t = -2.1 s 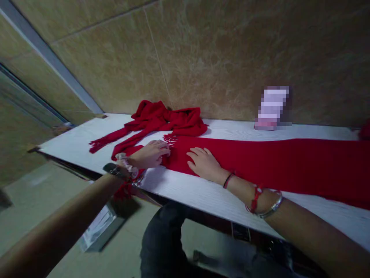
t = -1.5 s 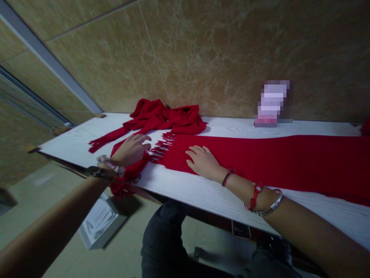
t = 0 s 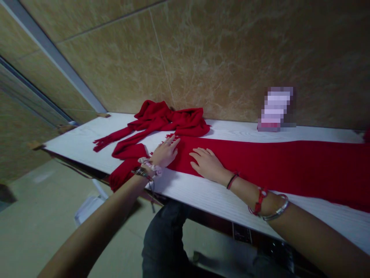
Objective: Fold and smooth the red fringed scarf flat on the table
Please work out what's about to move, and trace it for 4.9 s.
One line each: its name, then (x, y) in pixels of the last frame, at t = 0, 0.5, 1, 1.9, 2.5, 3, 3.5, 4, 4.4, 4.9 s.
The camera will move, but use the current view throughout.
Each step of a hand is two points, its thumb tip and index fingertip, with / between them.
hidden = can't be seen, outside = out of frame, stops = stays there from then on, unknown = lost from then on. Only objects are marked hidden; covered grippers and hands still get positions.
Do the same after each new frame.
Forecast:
left hand: (174, 149)/(176, 141) (177, 147)/(181, 141) (173, 143)/(175, 140) (168, 139)/(164, 139) (192, 145)/(194, 139) (205, 158)/(207, 148) (215, 174)/(229, 169) (230, 172)/(233, 172) (234, 174)/(233, 173) (233, 173)/(232, 173)
right hand: (191, 163)/(189, 154) (191, 163)/(189, 155) (191, 163)/(189, 155) (192, 164)/(190, 156) (228, 157)/(227, 145) (240, 168)/(237, 153) (267, 181)/(246, 175) (260, 177)/(259, 181) stops

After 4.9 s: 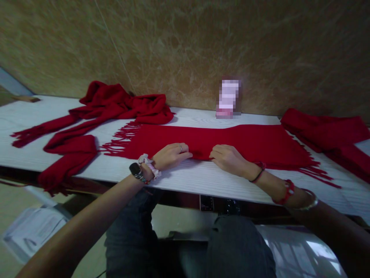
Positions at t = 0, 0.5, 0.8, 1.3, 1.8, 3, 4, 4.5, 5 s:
left hand: (190, 156)/(191, 156) (189, 155)/(192, 156) (191, 161)/(193, 158) (191, 160)/(193, 159) (188, 155)/(191, 151) (157, 154)/(166, 151) (161, 152)/(165, 154) (155, 155)/(164, 157) (128, 153)/(139, 153)
right hand: (211, 157)/(212, 161) (209, 162)/(202, 159) (209, 165)/(200, 161) (208, 160)/(200, 153) (207, 164)/(200, 151) (197, 155)/(196, 158) (181, 153)/(180, 156) (182, 160)/(174, 163) (181, 159)/(174, 159)

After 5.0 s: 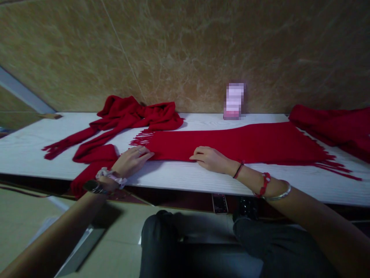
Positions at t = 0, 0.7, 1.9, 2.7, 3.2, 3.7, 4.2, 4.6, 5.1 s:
left hand: (147, 158)/(155, 158) (149, 158)/(157, 153) (156, 163)/(161, 163) (160, 157)/(160, 146) (160, 157)/(156, 144) (161, 158)/(153, 146) (164, 160)/(162, 147) (154, 159)/(163, 157) (151, 159)/(159, 159)
right hand: (196, 161)/(189, 161) (196, 161)/(191, 161) (196, 166)/(187, 168) (174, 156)/(172, 146) (191, 146)/(189, 136) (181, 138)/(177, 130) (178, 164)/(174, 154) (183, 159)/(176, 158) (180, 156)/(180, 159)

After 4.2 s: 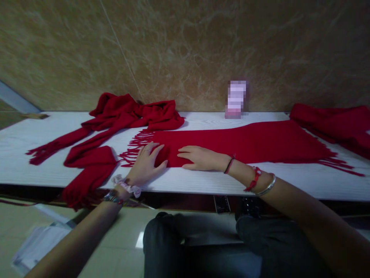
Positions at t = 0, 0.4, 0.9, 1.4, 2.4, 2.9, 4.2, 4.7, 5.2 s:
left hand: (166, 161)/(163, 148) (157, 161)/(165, 158) (154, 160)/(162, 161) (158, 159)/(162, 160) (160, 164)/(168, 161) (165, 164)/(171, 164) (160, 174)/(168, 164) (160, 178)/(168, 164) (171, 146)/(169, 137)
right hand: (183, 165)/(177, 155) (187, 159)/(180, 159) (184, 157)/(183, 160) (184, 158)/(184, 160) (183, 162)/(183, 164) (181, 163)/(181, 164) (167, 154)/(158, 152) (162, 147)/(155, 140) (180, 159)/(178, 145)

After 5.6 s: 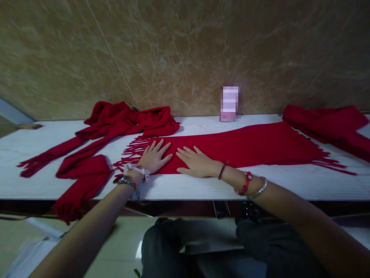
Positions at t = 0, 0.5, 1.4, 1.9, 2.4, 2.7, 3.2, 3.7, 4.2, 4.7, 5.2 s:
left hand: (170, 155)/(169, 144) (177, 174)/(177, 162) (173, 168)/(175, 167) (173, 168)/(175, 169) (170, 181)/(177, 173) (168, 184)/(177, 172) (169, 183)/(176, 171) (168, 181)/(174, 172) (177, 174)/(182, 169) (186, 166)/(189, 167) (185, 173)/(192, 172)
right hand: (176, 172)/(175, 154) (194, 167)/(187, 169) (190, 170)/(187, 171) (188, 167)/(189, 170) (184, 164)/(183, 166) (184, 162)/(174, 158) (182, 155)/(175, 147) (192, 176)/(186, 161) (197, 176)/(189, 171) (199, 165)/(199, 170) (202, 175)/(198, 175)

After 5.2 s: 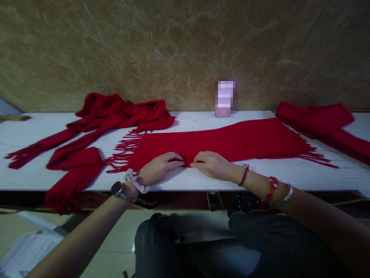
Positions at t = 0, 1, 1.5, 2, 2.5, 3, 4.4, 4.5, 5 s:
left hand: (178, 166)/(185, 165) (176, 174)/(182, 165) (176, 173)/(181, 163) (172, 143)/(172, 136) (156, 143)/(153, 136) (157, 143)/(153, 135) (174, 164)/(178, 150) (173, 166)/(177, 151) (175, 138)/(178, 131)
right hand: (195, 168)/(191, 168) (182, 153)/(173, 146) (185, 153)/(180, 143) (185, 155)/(181, 144) (173, 147)/(173, 135) (205, 138)/(203, 131) (187, 164)/(183, 151) (190, 166)/(185, 151) (192, 168)/(187, 162)

